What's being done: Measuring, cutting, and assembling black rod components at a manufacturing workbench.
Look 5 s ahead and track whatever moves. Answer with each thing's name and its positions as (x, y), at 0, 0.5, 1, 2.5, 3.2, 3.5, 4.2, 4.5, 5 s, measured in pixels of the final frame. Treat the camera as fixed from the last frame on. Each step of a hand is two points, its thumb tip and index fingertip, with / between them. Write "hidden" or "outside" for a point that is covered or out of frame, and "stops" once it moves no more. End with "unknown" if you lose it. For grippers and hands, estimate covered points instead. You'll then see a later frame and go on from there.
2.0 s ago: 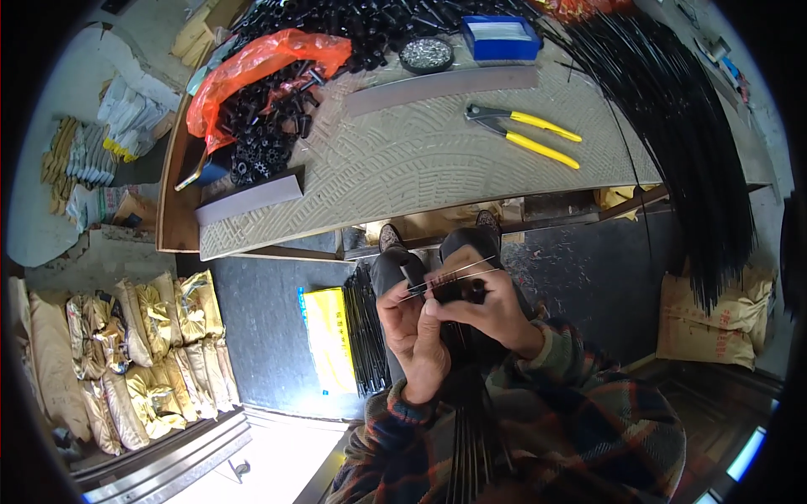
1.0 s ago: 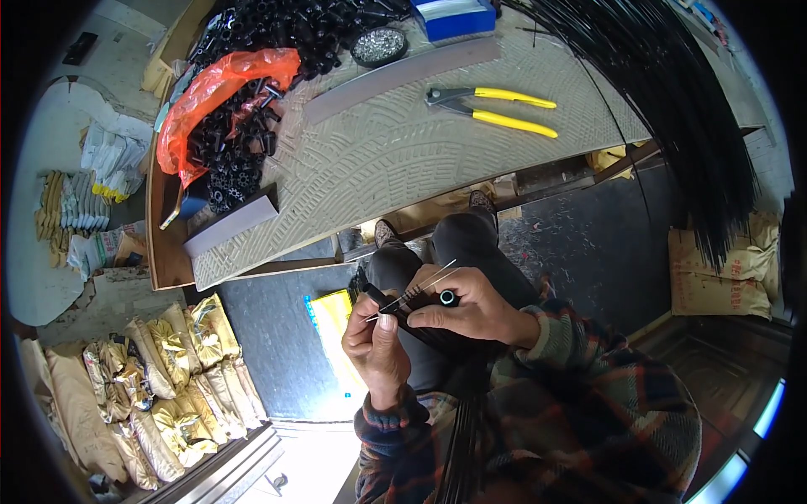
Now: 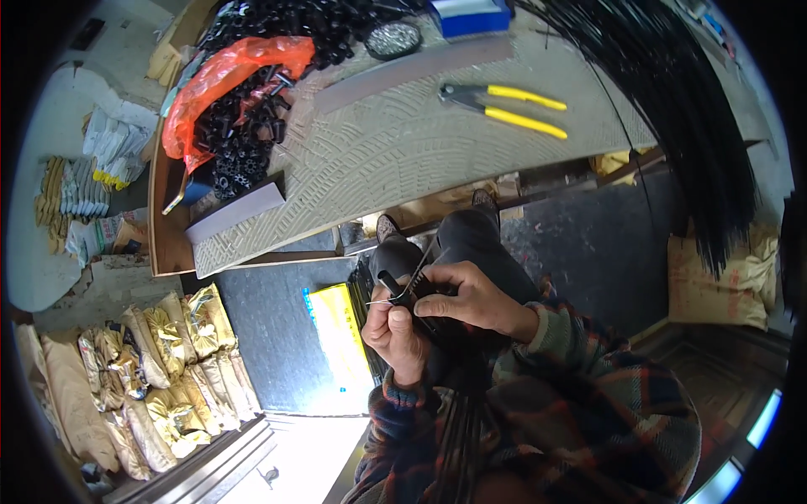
black rod bundle with hub and wire: (426, 320) (432, 308) (428, 310) (390, 321) (379, 322) (381, 328) (366, 342) (362, 341) (349, 304)
short black plastic tube: (442, 278) (422, 219) (390, 239) hidden hidden hidden hidden hidden hidden
left hand: (395, 313)/(396, 286) (426, 299)/(422, 274) (422, 301)/(413, 270) (361, 328)/(366, 288) (355, 338)/(363, 294) (355, 338)/(362, 289) (345, 361)/(359, 324) (342, 353)/(336, 304) (371, 336)/(350, 283)
right hand: (417, 314)/(413, 299) (392, 247)/(396, 249) (393, 270)/(376, 227) (392, 314)/(393, 299) (389, 330)/(392, 321) (390, 330)/(389, 331) (379, 356)/(379, 340) (376, 347)/(371, 342) (382, 309)/(380, 291)

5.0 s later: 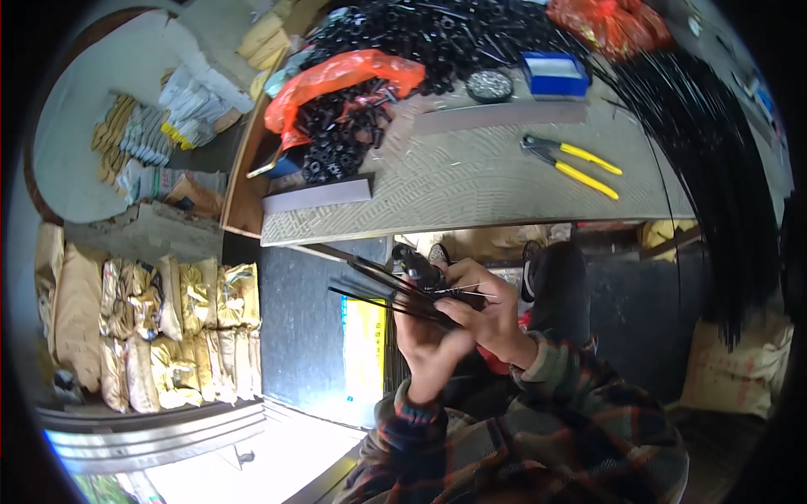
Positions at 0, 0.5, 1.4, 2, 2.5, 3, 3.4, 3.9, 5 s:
black rod bundle with hub and wire: (414, 292) (373, 311) (363, 316) (358, 328) (360, 331) (363, 338) (368, 338) (368, 341) (367, 351)
left hand: (427, 321)/(418, 276) (375, 315)/(374, 298) (375, 318)/(364, 298) (358, 336)/(360, 313) (365, 337)/(364, 316) (362, 346)/(364, 319) (369, 350)/(368, 318) (361, 349)/(377, 321) (365, 364)/(391, 338)
right hand: (440, 304)/(443, 288) (405, 324)/(402, 305) (394, 326)/(397, 308) (394, 334)/(395, 319) (389, 340)/(396, 324) (392, 343)/(394, 333) (400, 348)/(402, 333) (398, 351)/(402, 338) (398, 361)/(402, 328)

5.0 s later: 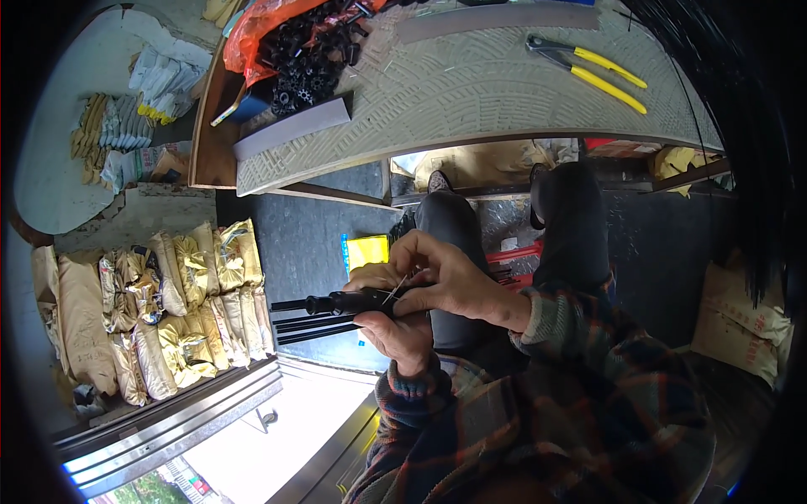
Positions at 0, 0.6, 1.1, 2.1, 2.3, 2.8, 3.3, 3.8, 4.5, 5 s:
black rod bundle with hub and wire: (359, 306) (367, 311) (433, 311) (417, 309) (403, 309) (437, 239) (408, 276) (416, 279) (447, 315) (441, 343)
yellow-handled pliers: (585, 67) (585, 67) (585, 67) (585, 67) (584, 67) (573, 62) (518, 190) (522, 212) (558, 281) (559, 317)
left hand: (356, 325)/(387, 287) (391, 319)/(403, 288) (467, 287)/(450, 275) (464, 287)/(443, 281) (459, 277)/(444, 276) (474, 243)/(463, 240) (451, 268)/(434, 264) (444, 281)/(431, 269) (472, 317)/(467, 281) (488, 361)/(499, 295)
right hand: (398, 314)/(400, 273) (405, 311)/(410, 275) (524, 210)/(527, 203) (494, 284)/(493, 276) (609, 97)/(614, 99) (585, 72)/(598, 67) (535, 168)/(493, 154) (501, 193)/(478, 181) (585, 280)/(564, 272) (595, 348)/(574, 325)

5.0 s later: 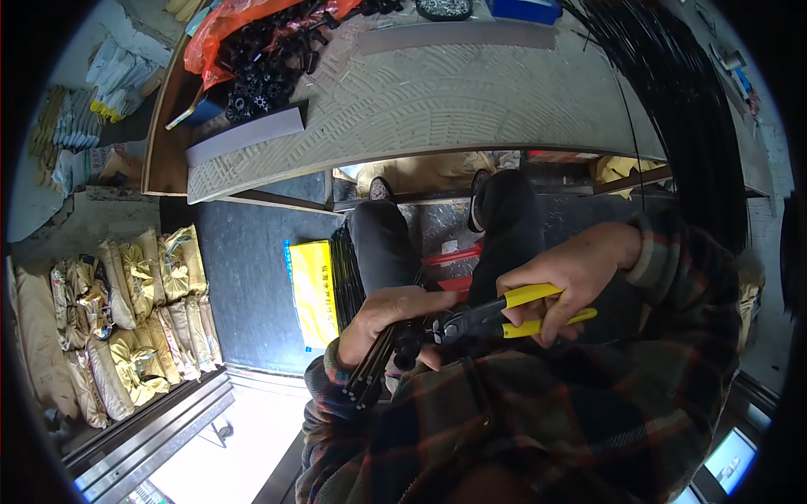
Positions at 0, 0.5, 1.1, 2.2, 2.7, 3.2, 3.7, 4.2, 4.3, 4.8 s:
black rod bundle with hub and wire: (398, 345) (392, 337) (389, 333) (323, 318) (324, 310) (331, 309) (333, 318) (319, 311) (314, 314) (313, 319)
yellow-handled pliers: (507, 315) (502, 313) (493, 291) (423, 239) (415, 269) (392, 235) (368, 238) (416, 240) (409, 242) (407, 246)
left hand: (444, 359)/(450, 298) (434, 359)/(427, 292) (447, 356)/(441, 290) (377, 287)/(322, 239) (375, 286)/(316, 233) (386, 284)/(315, 233) (382, 289)/(323, 230) (377, 289)/(312, 225) (374, 291)/(312, 226) (373, 295)/(310, 227)
right hand: (543, 341)/(522, 322) (533, 333)/(498, 310) (535, 318)/(498, 283) (439, 232)/(416, 217) (433, 279)/(413, 250) (385, 311)/(383, 265) (384, 281)/(381, 255) (413, 250)/(384, 222) (412, 253)/(385, 224) (399, 258)/(376, 228)

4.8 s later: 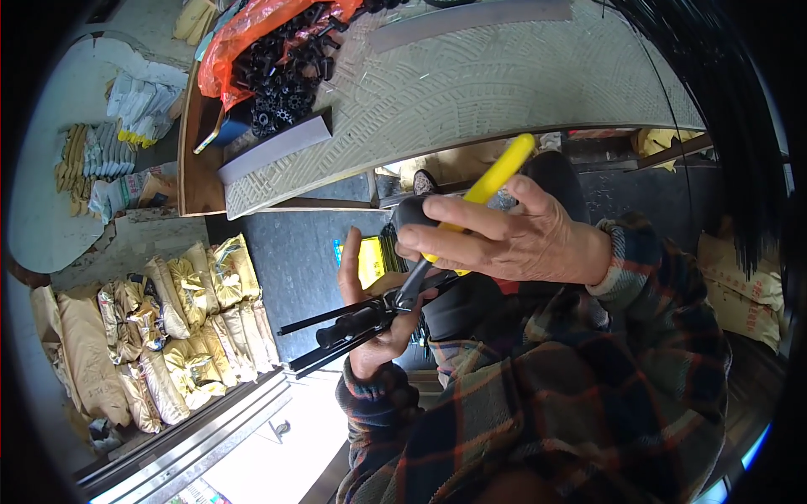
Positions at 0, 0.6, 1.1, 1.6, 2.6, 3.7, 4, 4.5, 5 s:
black rod bundle with hub and wire: (356, 325) (383, 343) (392, 332) (379, 309) (350, 255) (358, 278) (364, 278) (371, 286) (399, 297)
yellow-handled pliers: (446, 246) (502, 302) (509, 307) (474, 252) (447, 291) (445, 253) (493, 76) (494, 68) (494, 68)
left hand: (416, 297)/(346, 236) (445, 356)/(419, 258) (438, 345)/(446, 284) (427, 313)/(412, 261) (334, 276)/(407, 244) (328, 293)/(370, 244) (337, 291)/(373, 242) (351, 299)/(382, 252) (386, 304)/(411, 259)
right hand: (438, 258)/(409, 232) (529, 312)/(506, 298) (549, 328)/(514, 309) (516, 249)/(496, 228) (474, 309)/(476, 325) (470, 268)/(452, 215) (507, 102)/(521, 66) (486, 229)/(485, 235) (496, 239)/(500, 237)

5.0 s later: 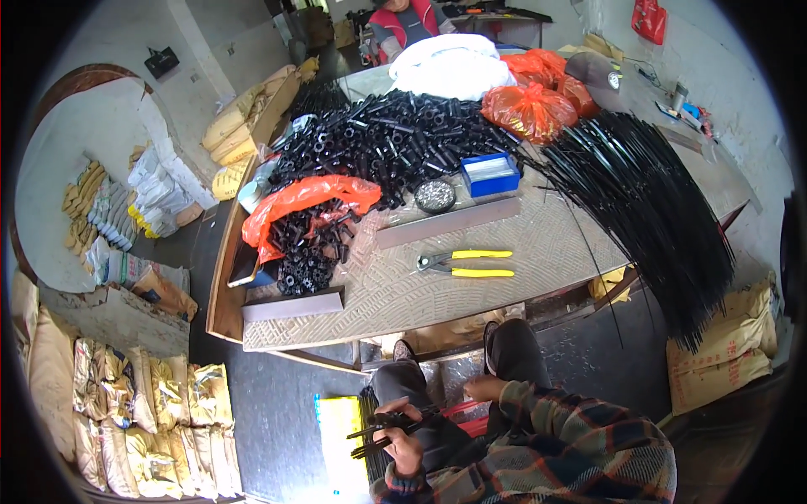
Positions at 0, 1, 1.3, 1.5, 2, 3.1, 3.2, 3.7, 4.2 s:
black rod bundle with hub and wire: (391, 426) (381, 421) (390, 411) (387, 416) (385, 419) (403, 391) (415, 363) (410, 370) (420, 426)
yellow-handled pliers: (464, 263) (464, 263) (464, 263) (464, 263) (464, 263) (449, 179) (470, 166) (482, 237) (456, 362)
left hand: (382, 428)/(401, 401) (371, 426)/(388, 396) (378, 413)/(396, 387) (374, 419)/(393, 392) (372, 414)/(385, 384) (404, 400)/(405, 387) (413, 380)/(411, 363) (415, 385)/(412, 359) (431, 425)/(429, 395)
right hand: (468, 395)/(471, 394) (514, 369)/(508, 362) (553, 363)/(559, 362) (540, 344)/(543, 342) (530, 325)/(540, 332) (451, 189)/(446, 176) (473, 174)/(472, 163) (469, 236)/(468, 233) (440, 388)/(435, 384)

